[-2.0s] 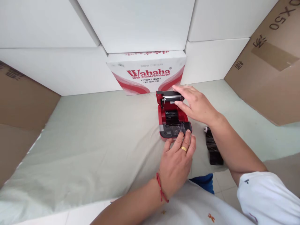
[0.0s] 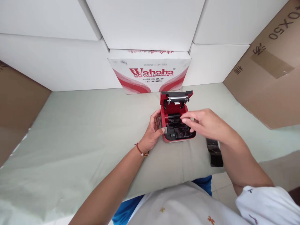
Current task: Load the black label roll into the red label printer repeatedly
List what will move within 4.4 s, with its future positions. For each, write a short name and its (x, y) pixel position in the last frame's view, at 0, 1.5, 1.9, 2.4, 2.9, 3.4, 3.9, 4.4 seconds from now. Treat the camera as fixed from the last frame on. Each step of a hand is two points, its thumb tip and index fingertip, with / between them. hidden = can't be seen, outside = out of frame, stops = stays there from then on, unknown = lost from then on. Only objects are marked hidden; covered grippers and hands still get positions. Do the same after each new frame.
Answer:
black label roll: (175, 120) (199, 153) stops
black label roll: (214, 149) (211, 136) (207, 129) (205, 126) (186, 120) (174, 116) (174, 118) (175, 118)
left hand: (166, 128)/(161, 110) (166, 128)/(161, 112) (166, 128)/(162, 112) (166, 128)/(162, 112) (166, 128)/(162, 113) (170, 141)/(179, 132) (171, 142)/(179, 138) (169, 140)/(174, 135)
right hand: (183, 120)/(180, 121) (212, 135)/(207, 130) (207, 127)/(200, 121) (205, 126)/(200, 120) (189, 120)/(182, 113) (178, 114)/(173, 108) (176, 114)/(171, 107) (190, 141)/(180, 139)

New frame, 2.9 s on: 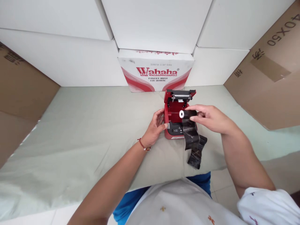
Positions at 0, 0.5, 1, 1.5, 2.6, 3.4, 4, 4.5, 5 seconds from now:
black label roll: (188, 116) (176, 113) (177, 115) (178, 115) (178, 115) hidden hidden hidden (176, 116)
left hand: (169, 124)/(165, 110) (173, 136)/(182, 126) (173, 137)/(182, 132) (171, 135)/(177, 129) (172, 137)/(179, 135) (174, 137)/(179, 137) (164, 124)/(162, 116) (168, 123)/(161, 107) (168, 124)/(164, 112)
right hand: (191, 117)/(185, 111) (180, 112)/(175, 106) (179, 111)/(174, 105) (191, 136)/(182, 134) (193, 115)/(187, 105) (194, 126)/(186, 120) (188, 141)/(183, 130) (190, 140)/(181, 131) (179, 114)/(177, 113)

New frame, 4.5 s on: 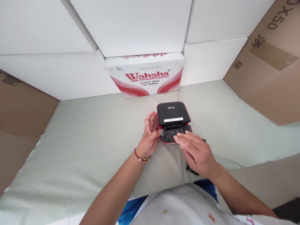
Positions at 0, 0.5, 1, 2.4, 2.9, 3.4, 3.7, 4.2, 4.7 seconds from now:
black label roll: (192, 167) (192, 167) (192, 167) (201, 154) (173, 119) (170, 118) (170, 120) (171, 120) hidden
black label roll: hidden (171, 120) (180, 119) (208, 153) stops
left hand: (161, 128)/(154, 112) (162, 130)/(158, 117) (162, 130)/(158, 117) (161, 130)/(157, 120) (157, 132)/(154, 123) (172, 142)/(183, 134) (175, 141)/(186, 133) (170, 146)/(183, 133) (170, 149)/(183, 136)
right hand: (184, 146)/(172, 139) (174, 117)/(172, 116) (180, 120)/(179, 116) (204, 152)/(199, 142) (176, 119)/(173, 115) (174, 115)/(172, 112) (173, 115)/(173, 116) (176, 99)/(171, 89) (185, 125)/(183, 129)

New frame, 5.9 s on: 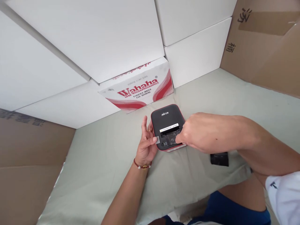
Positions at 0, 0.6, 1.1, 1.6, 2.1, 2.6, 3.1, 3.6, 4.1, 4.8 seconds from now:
black label roll: hidden (167, 128) (167, 127) (206, 128) (200, 134) stops
black label roll: (219, 159) (219, 159) (219, 159) (219, 159) (216, 129) (199, 132) (168, 124) (169, 122) (166, 128) (166, 128)
left hand: (159, 137)/(148, 116) (160, 138)/(152, 118) (160, 137)/(153, 118) (159, 137)/(153, 118) (159, 137)/(153, 118) (158, 138)/(153, 119) (156, 136)/(154, 122) (171, 154)/(174, 146) (172, 152)/(178, 146) (169, 151)/(174, 147)
right hand: (192, 139)/(194, 147) (165, 120)/(166, 122) (171, 123)/(169, 122) (204, 126)/(203, 125) (216, 127)/(211, 124) (196, 131)/(191, 128) (169, 122)/(165, 120) (169, 120)/(165, 118) (158, 111)/(154, 110) (177, 127)/(168, 125)

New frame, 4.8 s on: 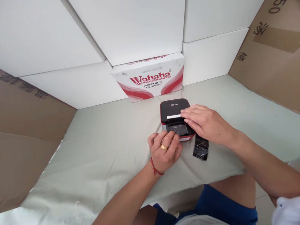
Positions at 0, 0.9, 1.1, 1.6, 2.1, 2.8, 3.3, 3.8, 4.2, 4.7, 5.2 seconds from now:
black label roll: (202, 144) (202, 144) (202, 144) (202, 144) (202, 144) (202, 144) (202, 144) (202, 144) (204, 132) (184, 120) (173, 116)
black label roll: (175, 118) (175, 118) (175, 118) (175, 118) (175, 118) (174, 117) (175, 115) (222, 123) (226, 129) stops
left hand: (175, 140)/(182, 136) (166, 138)/(170, 135) (159, 128)/(155, 121) (164, 127)/(160, 113) (165, 128)/(161, 116) stops
right hand: (187, 118)/(177, 115) (186, 141)/(174, 140) (185, 140)/(174, 139) (181, 140)/(169, 136) (178, 140)/(168, 141) (179, 115)/(178, 113) (178, 113)/(176, 108) (221, 119)/(218, 119) (204, 129)/(200, 126) (185, 117)/(178, 111) (175, 112)/(171, 108)

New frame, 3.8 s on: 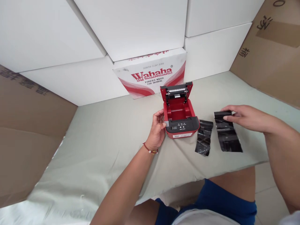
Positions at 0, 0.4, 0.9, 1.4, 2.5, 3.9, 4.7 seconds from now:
black label roll: (205, 129) (207, 127) (187, 115) (175, 112) (181, 113) hidden hidden
black label roll: (224, 119) (228, 125) stops
left hand: (166, 122)/(164, 112) (166, 122)/(164, 112) (167, 122)/(164, 112) (166, 123)/(164, 113) (189, 140)/(194, 128) (193, 141)/(193, 128) (167, 120)/(158, 102)
right hand: (223, 115)/(220, 115) (205, 125)/(201, 122) (187, 112)/(180, 107) (177, 108)/(173, 104) (201, 128)/(192, 129) (192, 121)/(184, 121) (203, 131)/(186, 127)

